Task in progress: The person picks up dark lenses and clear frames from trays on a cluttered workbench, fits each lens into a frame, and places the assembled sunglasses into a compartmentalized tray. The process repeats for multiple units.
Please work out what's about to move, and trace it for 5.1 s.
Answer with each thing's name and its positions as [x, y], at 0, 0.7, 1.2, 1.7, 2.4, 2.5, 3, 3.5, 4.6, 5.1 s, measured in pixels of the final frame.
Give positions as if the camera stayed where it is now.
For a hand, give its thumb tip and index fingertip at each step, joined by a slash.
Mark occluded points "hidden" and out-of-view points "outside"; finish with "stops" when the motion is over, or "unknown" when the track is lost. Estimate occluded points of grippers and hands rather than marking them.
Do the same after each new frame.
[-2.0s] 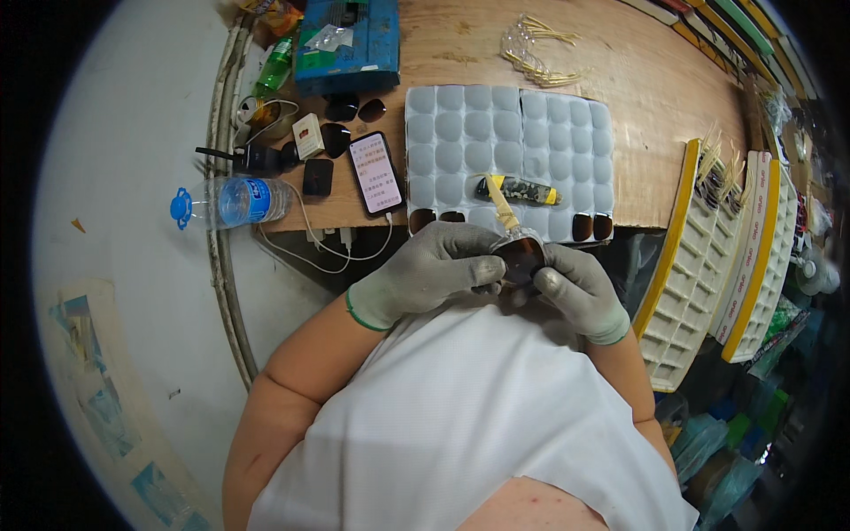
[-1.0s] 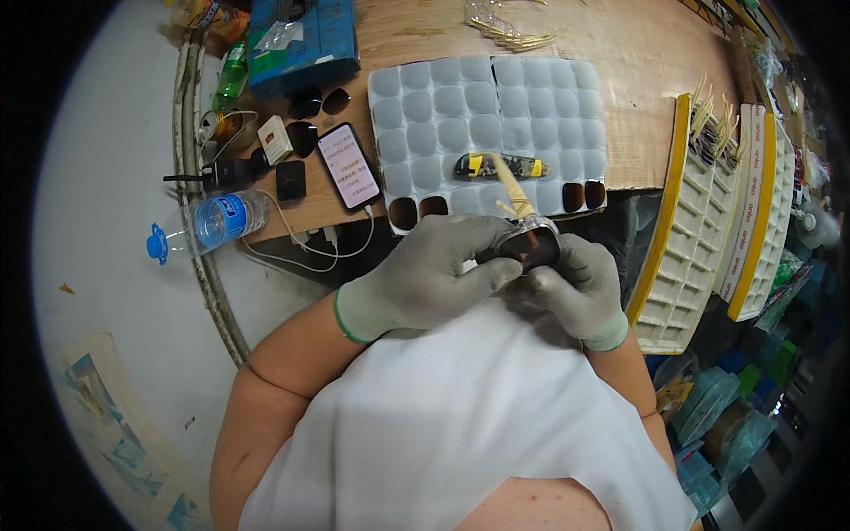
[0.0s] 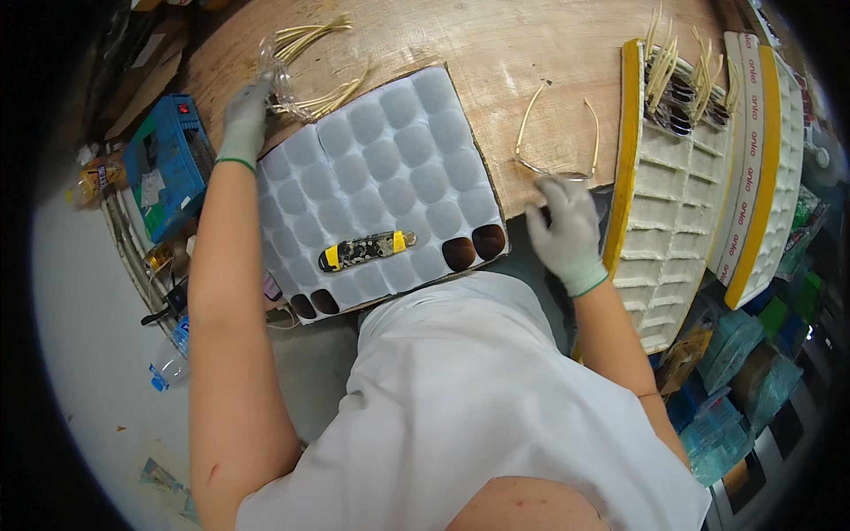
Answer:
clear sunglasses frame with yellow arms: [272, 80] [270, 337] [321, 365] [334, 398] [358, 391] [348, 385] [305, 412] [304, 389] [362, 336] [311, 367]
dark brown lens: [489, 242] [501, 238] [318, 388] [325, 426] [355, 415] [344, 409] [289, 443] [288, 411] [358, 386] [310, 420]
dark brown lens: [303, 307] [303, 307] [303, 307] [303, 307] [303, 307] [303, 307] [303, 307] [303, 307] [307, 297] [291, 406]
left hand: [279, 69]/[272, 83] [270, 360]/[255, 343] [315, 392]/[334, 375] [321, 429]/[338, 412] [352, 419]/[352, 400] [347, 419]/[343, 388] [321, 431]/[288, 409] [296, 409]/[297, 377] [322, 298]/[293, 285] [288, 393]/[288, 371]
right hand: [534, 205]/[538, 184] [507, 239]/[522, 220] [347, 382]/[345, 353] [362, 407]/[347, 384] [387, 409]/[381, 388] [377, 403]/[371, 378] [319, 439]/[311, 396] [311, 407]/[314, 382] [384, 378]/[348, 312] [330, 406]/[314, 375]

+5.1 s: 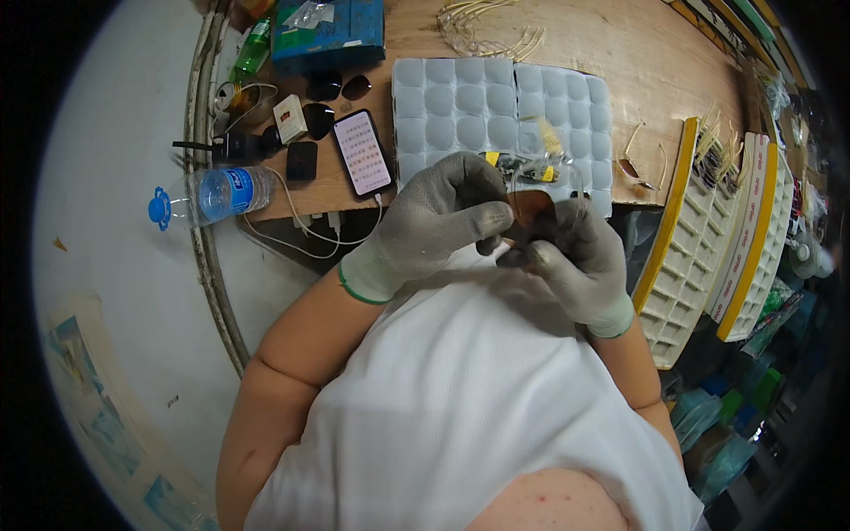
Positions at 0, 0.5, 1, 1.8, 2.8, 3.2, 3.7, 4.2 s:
clear sunglasses frame with yellow arms: [545, 192] [517, 233] [523, 250] [521, 246] [630, 178] [640, 172] stops
clear sunglasses frame with yellow arms: hidden hidden hidden hidden [417, 45] [425, 26] [467, 154] [506, 212]
dark brown lens: [527, 215] [518, 243] [526, 263] [524, 256] hidden hidden hidden hidden
dark brown lens: [580, 198] [580, 198] [580, 198] [580, 198] [580, 198] [580, 198] [577, 206] [517, 224]
left hand: [503, 214]/[505, 194] [494, 251]/[505, 239] [500, 264]/[507, 267] [506, 280]/[502, 264] [416, 29]/[394, 27] [432, 11]/[422, 14] [472, 187]/[475, 177] [479, 241]/[489, 239]
right hand: [532, 251]/[522, 214] [538, 258]/[515, 258] [543, 279]/[517, 273] [521, 288]/[518, 279] [623, 187]/[623, 174] [609, 199]/[614, 196] [577, 213]/[590, 204] [535, 243]/[540, 208]

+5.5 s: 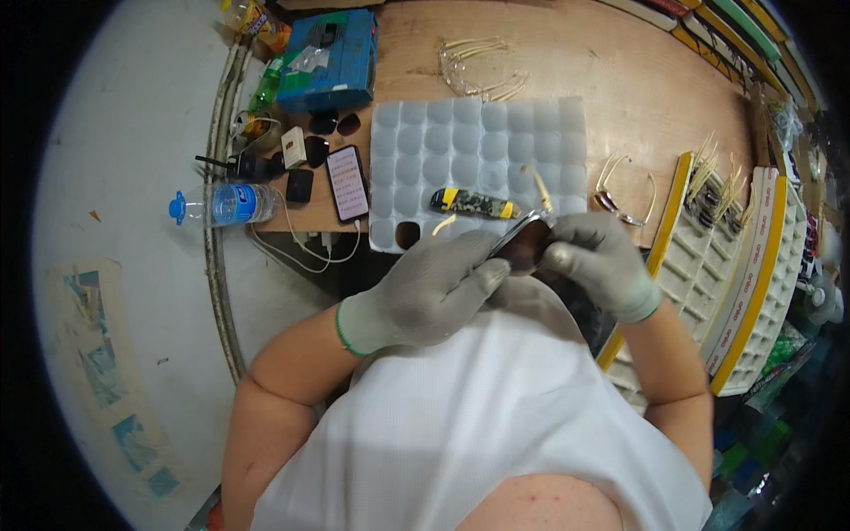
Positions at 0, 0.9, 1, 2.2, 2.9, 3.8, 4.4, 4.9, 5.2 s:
clear sunglasses frame with yellow arms: [518, 239] [430, 251] [430, 254] [255, 361] [455, 258] [415, 274] [424, 289] [442, 295] [508, 310]
dark brown lens: [525, 247] [422, 256] [422, 257] hidden [447, 305] hidden hidden hidden hidden
dark brown lens: [408, 235] [408, 235] [408, 235] [404, 236] [381, 276] [400, 284] [408, 299] [427, 305] [507, 317]
left hand: [499, 270]/[510, 263] [406, 276]/[420, 256] [408, 279]/[421, 255] [410, 236]/[394, 229] [383, 260]/[383, 253] [385, 282]/[410, 272] [393, 304]/[407, 291] [419, 325]/[426, 295] [486, 322]/[512, 302]
right hand: [547, 256]/[538, 259] [428, 280]/[428, 264] [429, 282]/[429, 266] [427, 370]/[395, 244] [425, 312]/[460, 233] [434, 307]/[417, 298] [428, 325]/[426, 307] [440, 330]/[449, 317] [499, 321]/[500, 285]

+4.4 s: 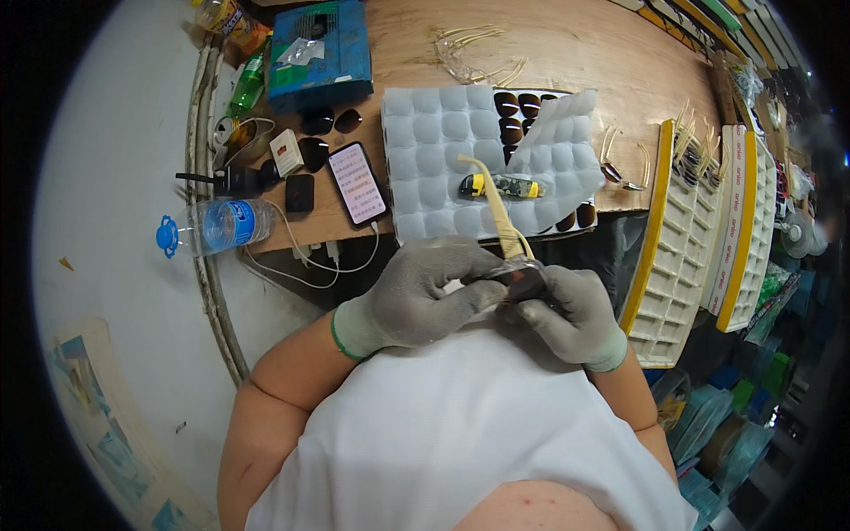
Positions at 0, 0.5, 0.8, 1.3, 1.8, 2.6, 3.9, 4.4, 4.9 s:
clear sunglasses frame with yellow arms: [622, 174] [622, 174] [622, 174] [600, 177] [708, 199] [707, 189] hidden hidden hidden
clear sunglasses frame with yellow arms: [619, 178] [619, 178] [619, 178] [597, 181] [707, 202] [706, 192] hidden hidden hidden
clear sunglasses frame with yellow arms: [515, 272] [535, 274] [595, 277] [594, 184] [703, 206] [703, 196] hidden hidden hidden
dark brown lens: [518, 283] [536, 285] [602, 282] hidden hidden hidden hidden hidden hidden
yellow and camouflage utility knife: [502, 187] [502, 187] [502, 187] [502, 187] [502, 187] [502, 187] [502, 187] [499, 185] [482, 177]
white tissue paper sheet: [558, 162] [558, 162] [558, 162] [558, 162] [558, 162] [558, 162] [559, 146] [563, 160] [495, 201]
white tissue paper sheet: [442, 158] [442, 158] [442, 158] [442, 158] [442, 158] [442, 158] [442, 158] [449, 132] [446, 132]
left hand: [495, 293]/[500, 277] [520, 309]/[522, 277] [579, 291]/[602, 267] [556, 256]/[554, 243] [561, 260]/[555, 248] [574, 263]/[564, 252] [426, 259]/[423, 245] [469, 195]/[469, 172] [475, 191]/[472, 172]
right hand: [522, 308]/[513, 291] [538, 310]/[542, 295] [586, 289]/[583, 255] [599, 182]/[597, 174] [697, 203]/[698, 193] [697, 201]/[696, 194] [541, 200]/[548, 184] [586, 181]/[614, 167] [525, 210]/[519, 188]

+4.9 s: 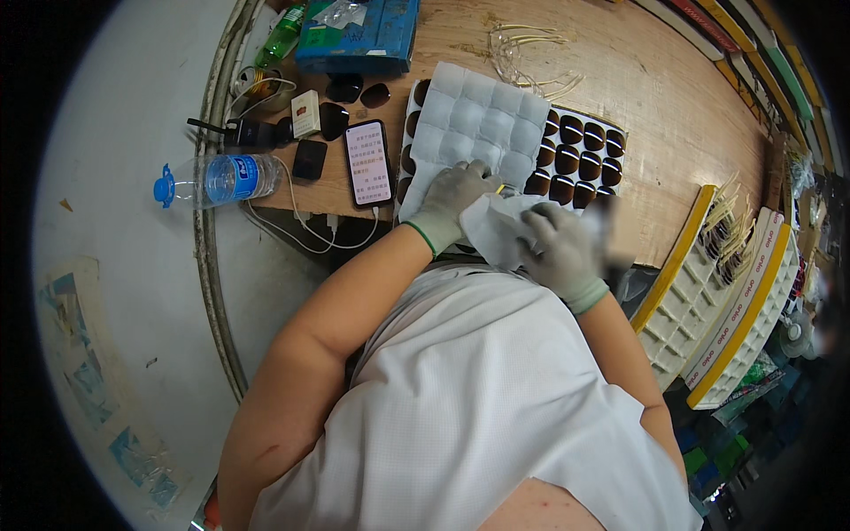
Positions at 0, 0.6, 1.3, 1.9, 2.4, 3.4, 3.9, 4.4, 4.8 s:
yellow and camouflage utility knife: [499, 190] [486, 175] [468, 172] [485, 191] [462, 228] stops
white tissue paper sheet: [502, 226] [530, 202] [531, 184] [605, 190] [697, 257] [524, 324] [500, 308] [632, 276] hidden
white tissue paper sheet: [475, 133] [466, 126] [439, 129] [531, 182] [723, 187] [586, 211] [518, 289] [631, 273] hidden
left hand: [488, 203]/[491, 181] [468, 195]/[461, 166] [451, 197]/[438, 171] [451, 219]/[439, 184] [427, 241]/[427, 207] [504, 340]/[553, 265] [503, 301]/[520, 267] [447, 278]/[446, 261] [434, 310]/[434, 299]
right hand: [530, 242]/[531, 218] [486, 252]/[508, 220] [489, 233]/[497, 202] [599, 242]/[603, 232] [680, 299]/[692, 284] [523, 332]/[544, 314] [516, 327]/[543, 280] [595, 284]/[631, 277] [625, 275]/[608, 287]

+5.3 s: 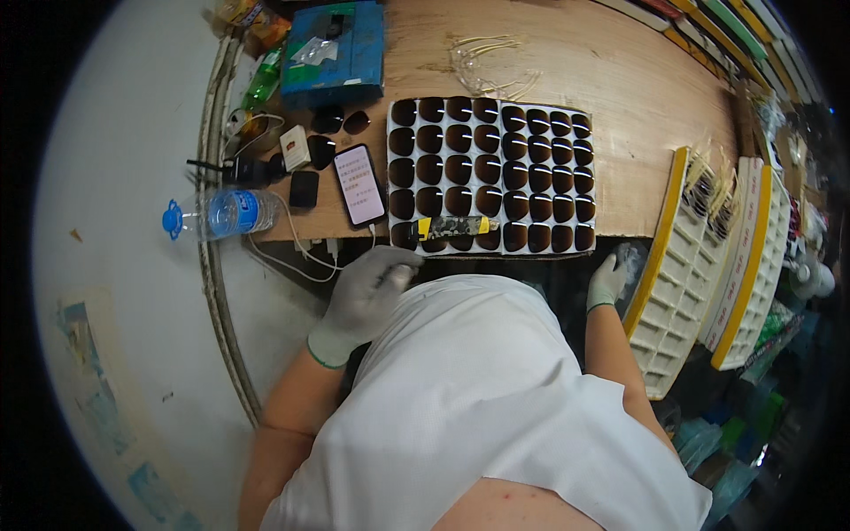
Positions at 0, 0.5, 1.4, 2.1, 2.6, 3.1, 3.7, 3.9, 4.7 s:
clear sunglasses frame with yellow arms: hidden hidden [441, 43] [394, 224] [450, 244] [547, 248] [557, 255] [526, 256] [471, 258]
dark brown lens: [514, 118] [514, 118] [510, 116] hidden hidden [577, 265] [568, 266] [532, 266] [465, 265]
left hand: [401, 273]/[412, 265] [350, 192]/[360, 185] [447, 43]/[433, 41] [384, 262]/[389, 249] [437, 278]/[443, 264] [535, 284]/[540, 270] [546, 290]/[552, 279] [506, 286]/[518, 280] [448, 286]/[462, 261]
right hand: [611, 253]/[619, 256] [576, 226]/[576, 217] [509, 132]/[520, 118] [407, 461]/[382, 418] outside [578, 280]/[582, 241] [590, 261]/[566, 260] [557, 267]/[538, 270] [475, 291]/[474, 273]

